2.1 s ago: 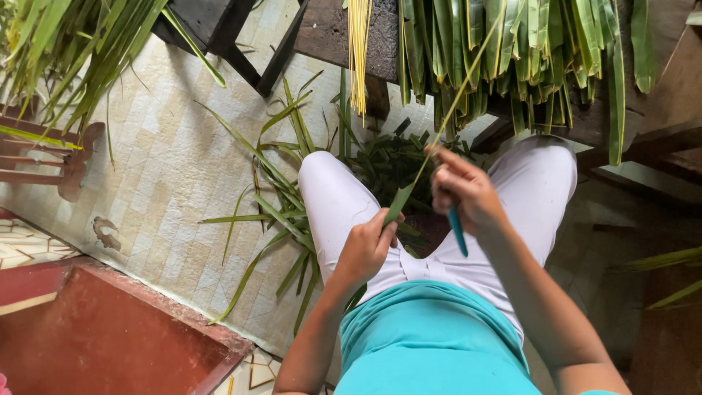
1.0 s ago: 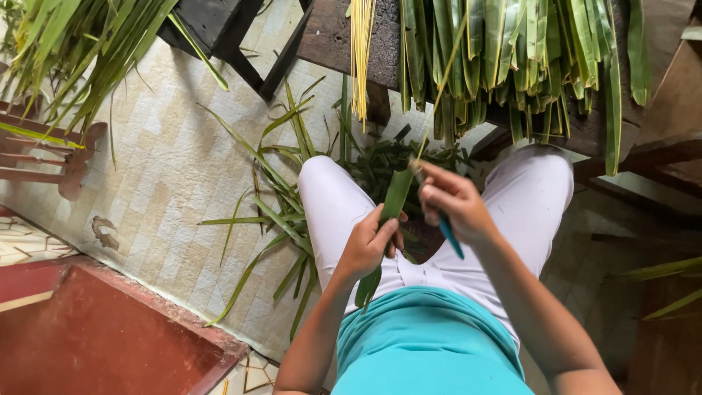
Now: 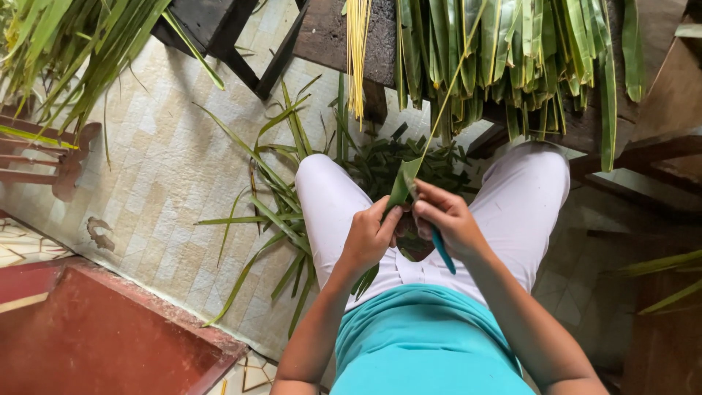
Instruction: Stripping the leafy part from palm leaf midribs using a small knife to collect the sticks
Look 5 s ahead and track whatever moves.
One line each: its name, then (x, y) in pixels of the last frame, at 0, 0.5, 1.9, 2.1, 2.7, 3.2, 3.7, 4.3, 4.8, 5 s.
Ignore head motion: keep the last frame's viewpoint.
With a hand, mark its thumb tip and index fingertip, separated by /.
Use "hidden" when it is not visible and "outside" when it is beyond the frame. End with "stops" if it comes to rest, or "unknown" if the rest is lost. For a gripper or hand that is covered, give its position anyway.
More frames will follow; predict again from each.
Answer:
small knife with teal handle: (433, 232) (420, 242) (453, 194) (422, 225) (420, 232) (433, 223) (445, 215) (443, 221) (446, 218) (429, 244)
left hand: (399, 208)/(403, 222) (395, 202)/(398, 186) (394, 207)/(398, 197) (395, 199)/(396, 189) (390, 204)/(394, 189) (394, 209)/(397, 193) (398, 211)/(407, 217) (398, 210)/(404, 229) (396, 212)/(399, 232) (395, 208)/(399, 223)
right hand: (418, 205)/(414, 177) (404, 224)/(403, 184) (439, 162)/(439, 127) (408, 208)/(404, 175) (409, 212)/(404, 184) (421, 202)/(417, 173) (431, 189)/(423, 160) (431, 191)/(422, 163) (434, 185)/(422, 157) (413, 217)/(404, 188)

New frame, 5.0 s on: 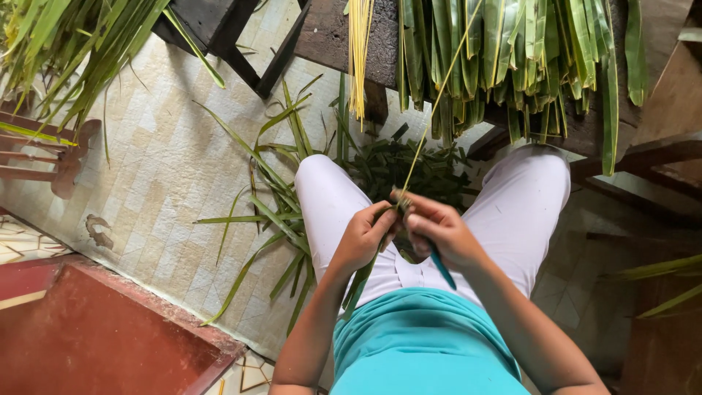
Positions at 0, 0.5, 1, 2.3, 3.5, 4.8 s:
small knife with teal handle: (428, 246) (441, 232) (450, 211) (428, 234) (422, 228) (433, 206)
left hand: (394, 210)/(398, 225) (399, 219)/(398, 221) (390, 229)/(400, 229) (389, 211)/(398, 199) (388, 199)/(390, 190) (388, 216)/(392, 214)
right hand: (412, 219)/(403, 190) (424, 205)/(416, 174) (438, 177)/(432, 148) (411, 215)/(404, 180) (406, 205)/(403, 177) (420, 176)/(410, 148)

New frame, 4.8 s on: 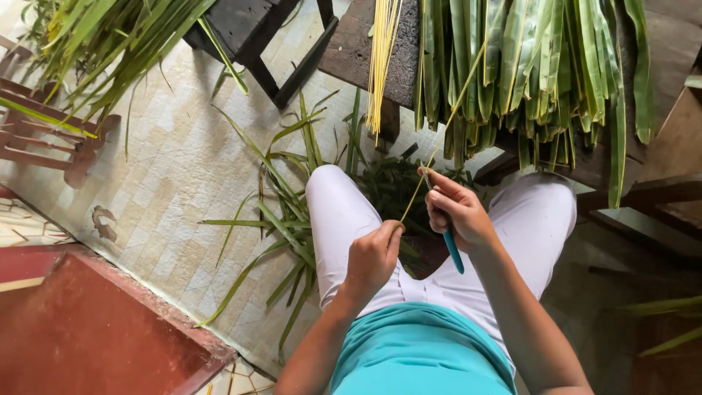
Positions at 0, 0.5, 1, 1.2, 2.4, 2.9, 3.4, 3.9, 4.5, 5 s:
small knife with teal handle: (443, 224) (444, 233) (443, 238) (446, 237) (424, 261) (433, 251) (429, 224) (427, 259) (448, 248) (444, 241)
palm leaflet with yellow midrib: (423, 176) (431, 180) (428, 180) (428, 179) (417, 182) (417, 181) (384, 167) (355, 216) (384, 225) (411, 224)
left hand: (399, 230)/(403, 228) (400, 230)/(405, 236) (397, 227)/(406, 236) (401, 229)/(406, 233) (389, 221)/(400, 225) (393, 224)/(401, 224) (415, 231)/(418, 230) (400, 202)/(399, 198) (409, 221)/(409, 196) (418, 224)/(426, 224)
right hand: (432, 194)/(424, 167) (434, 203)/(426, 178) (431, 208)/(424, 182) (433, 209)/(427, 181) (413, 240)/(404, 208) (418, 228)/(409, 199) (417, 218)/(409, 192) (419, 241)/(423, 206) (439, 226)/(431, 203) (432, 227)/(431, 188)

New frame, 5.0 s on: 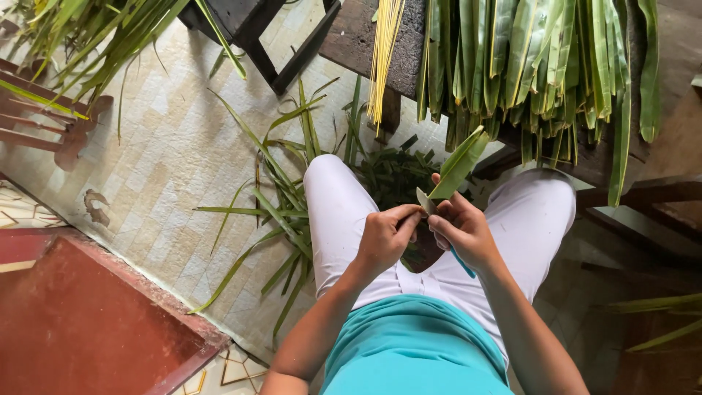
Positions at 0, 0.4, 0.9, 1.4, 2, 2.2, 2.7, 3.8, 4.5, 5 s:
small knife with teal handle: (444, 234) (454, 220) (457, 210) (454, 218) (418, 246) (425, 242) (442, 210) (455, 215) (456, 217) (447, 224)
palm leaflet with yellow midrib: (411, 216) (406, 228) (405, 229) (383, 229) (392, 215) (395, 220) (388, 236) (389, 225) (391, 226) (396, 224)
left hand: (418, 216)/(427, 216) (403, 237)/(412, 235) (401, 234)/(413, 234) (381, 235)/(390, 234) (392, 219)/(401, 223) (391, 225)/(402, 230) (384, 243)/(394, 250) (388, 227)/(398, 234) (388, 232)/(399, 236) (394, 228)/(405, 228)
right hand: (432, 219)/(433, 179) (441, 197)/(457, 147) (445, 184)/(446, 158) (438, 193)/(443, 166) (407, 228)/(403, 200) (412, 224)/(408, 198) (430, 180)/(430, 153) (444, 185)/(441, 156) (447, 185)/(445, 155) (439, 193)/(434, 166)

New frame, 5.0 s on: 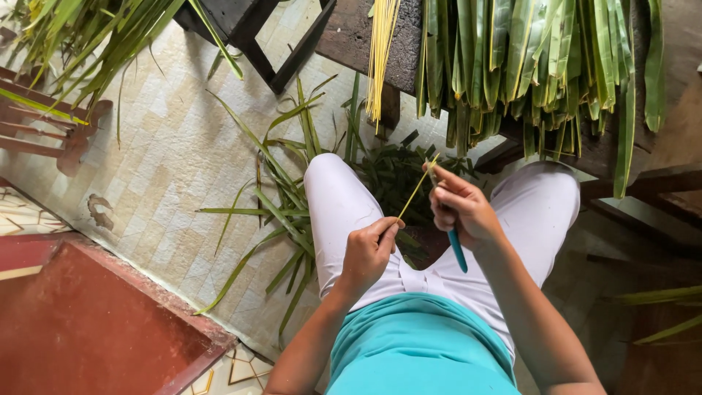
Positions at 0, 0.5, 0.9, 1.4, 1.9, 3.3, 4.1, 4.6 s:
small knife with teal handle: (448, 221) (429, 249) (456, 213) (430, 249) (428, 247) (430, 243) (460, 218) (458, 217)
palm leaflet with yellow midrib: (396, 222) (397, 214) (397, 225) (398, 213) (398, 209) (400, 206) (399, 217) (397, 220)
left hand: (394, 226)/(405, 226) (394, 219)/(404, 221) (397, 231)/(406, 228) (397, 219)/(405, 219) (398, 217)/(405, 212) (399, 212)/(405, 205) (396, 224)/(404, 214) (394, 226)/(402, 218)
right hand: (439, 189)/(433, 162) (418, 223)/(410, 194) (448, 179)/(440, 151) (417, 227)/(410, 200) (414, 227)/(409, 196) (417, 219)/(412, 192) (450, 185)/(447, 153) (451, 185)/(448, 155)

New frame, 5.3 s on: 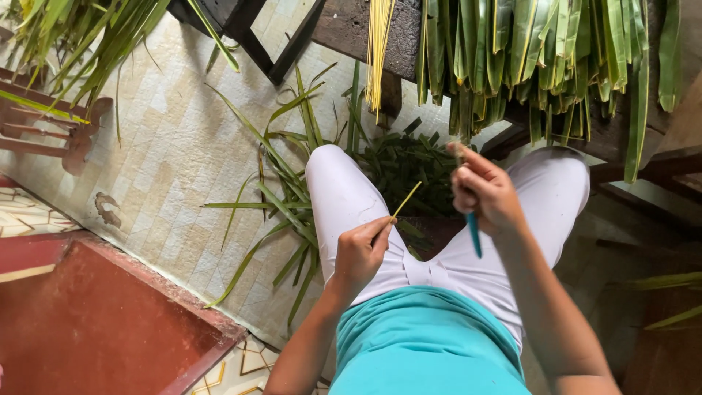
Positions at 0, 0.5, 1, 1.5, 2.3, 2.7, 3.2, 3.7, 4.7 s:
small knife with teal handle: (468, 206) (444, 222) (455, 216) (441, 230) (457, 207) (432, 239) (435, 237) (452, 229) (450, 228)
palm leaflet with yellow midrib: (391, 219) (396, 212) (401, 221) (392, 215) (391, 220) (400, 197) (399, 201) (396, 206) (394, 208)
left hand: (390, 225)/(397, 218) (393, 219)/(403, 215) (396, 228)/(407, 226) (389, 223)/(397, 221) (386, 230)/(393, 224) (401, 200)/(408, 191) (397, 206)/(402, 196) (394, 214)/(400, 204) (391, 215)/(396, 205)
right hand: (461, 169)/(454, 141) (433, 192)/(426, 166) (446, 184)/(440, 154) (426, 205)/(413, 177) (450, 175)/(440, 146) (418, 215)/(412, 180) (423, 212)/(416, 177) (441, 198)/(433, 164) (437, 198)/(433, 166)

